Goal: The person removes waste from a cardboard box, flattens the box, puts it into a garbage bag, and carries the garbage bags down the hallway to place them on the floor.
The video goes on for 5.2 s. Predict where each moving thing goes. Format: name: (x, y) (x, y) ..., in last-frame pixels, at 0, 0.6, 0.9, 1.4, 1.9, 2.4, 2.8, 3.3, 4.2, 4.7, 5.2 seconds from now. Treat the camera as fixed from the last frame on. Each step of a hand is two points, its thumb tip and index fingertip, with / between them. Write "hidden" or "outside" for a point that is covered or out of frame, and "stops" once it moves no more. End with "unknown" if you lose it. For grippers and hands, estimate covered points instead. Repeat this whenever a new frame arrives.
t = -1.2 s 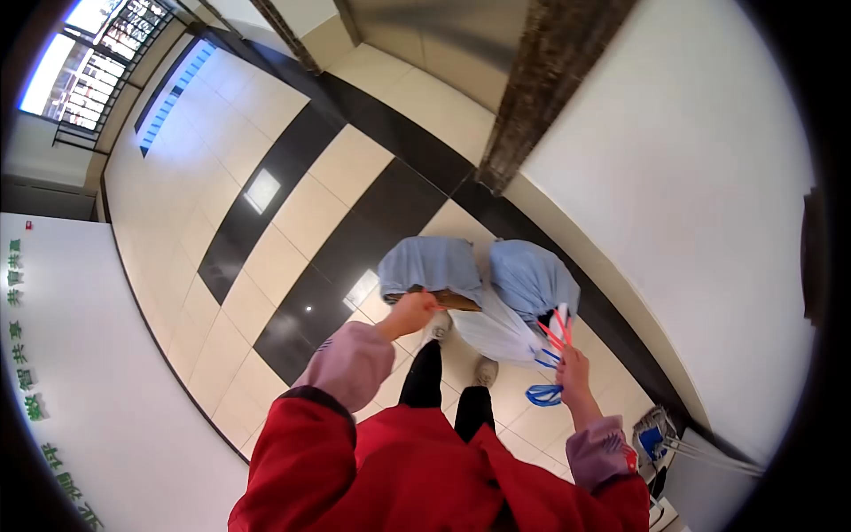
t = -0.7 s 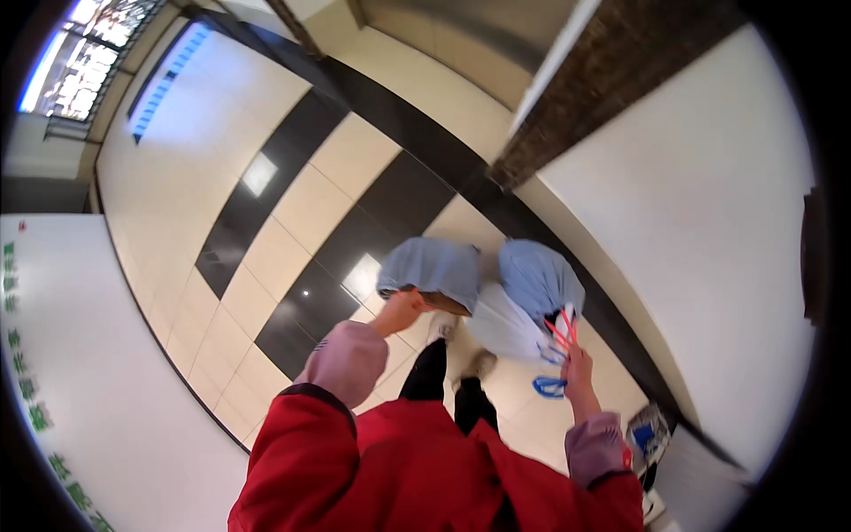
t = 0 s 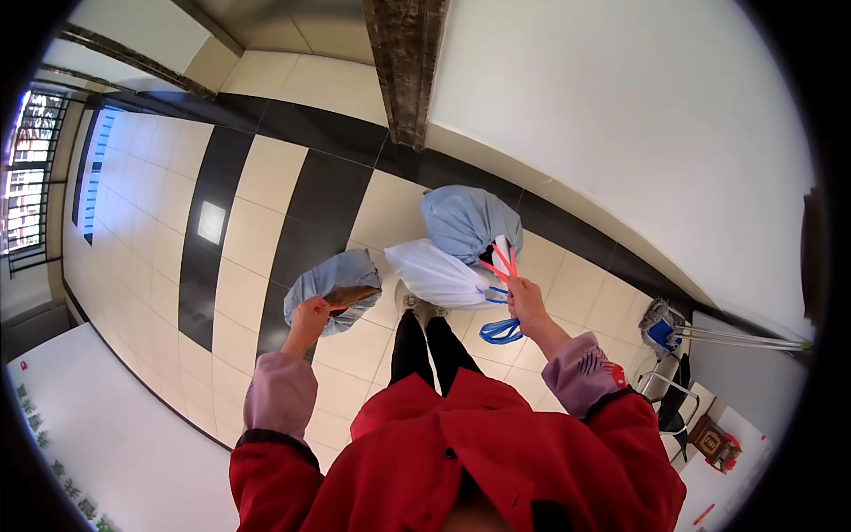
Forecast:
blue-gray garbage bag with cardboard: (335, 287) (376, 243) (380, 241) (400, 261) (409, 281) (409, 281) (409, 281) hidden hidden hidden hidden
blue-gray garbage bag with red drawstring: (469, 223) (477, 222) (478, 221) (499, 232) stops
white garbage bag with blue drawstring: (440, 275) (450, 276) (455, 277) (454, 293) (473, 326) stops
left hand: (326, 307)/(326, 306) (382, 264)/(382, 266) (374, 268)/(373, 259) (360, 278)/(356, 269) (435, 348)/(434, 340) (503, 396)/(496, 388) (556, 432)/(541, 422) unknown
right hand: (510, 278)/(511, 292) (490, 272)/(492, 270) (495, 283)/(509, 263) (502, 321)/(502, 312) (549, 450)/(543, 445) (500, 500)/(494, 496) (493, 506)/(486, 502) (542, 508)/(537, 505) (588, 502)/(584, 499) (624, 512)/(622, 509) (572, 518)/(570, 518)

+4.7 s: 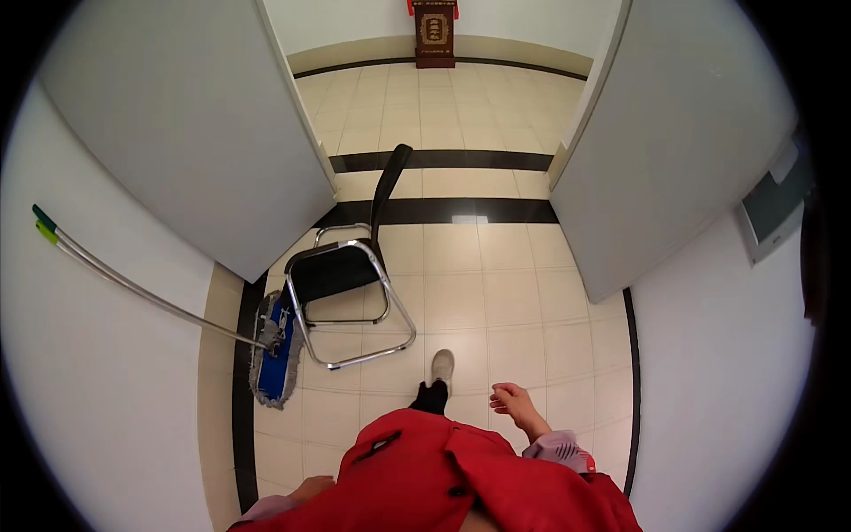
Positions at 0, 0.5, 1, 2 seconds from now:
left hand: (332, 480)/(336, 478) (458, 208)/(459, 235) (471, 206)/(471, 209) (412, 74)/(422, 83)
right hand: (497, 393)/(493, 392) (592, 352)/(594, 355) (556, 130)/(554, 133) (425, 45)/(425, 47)

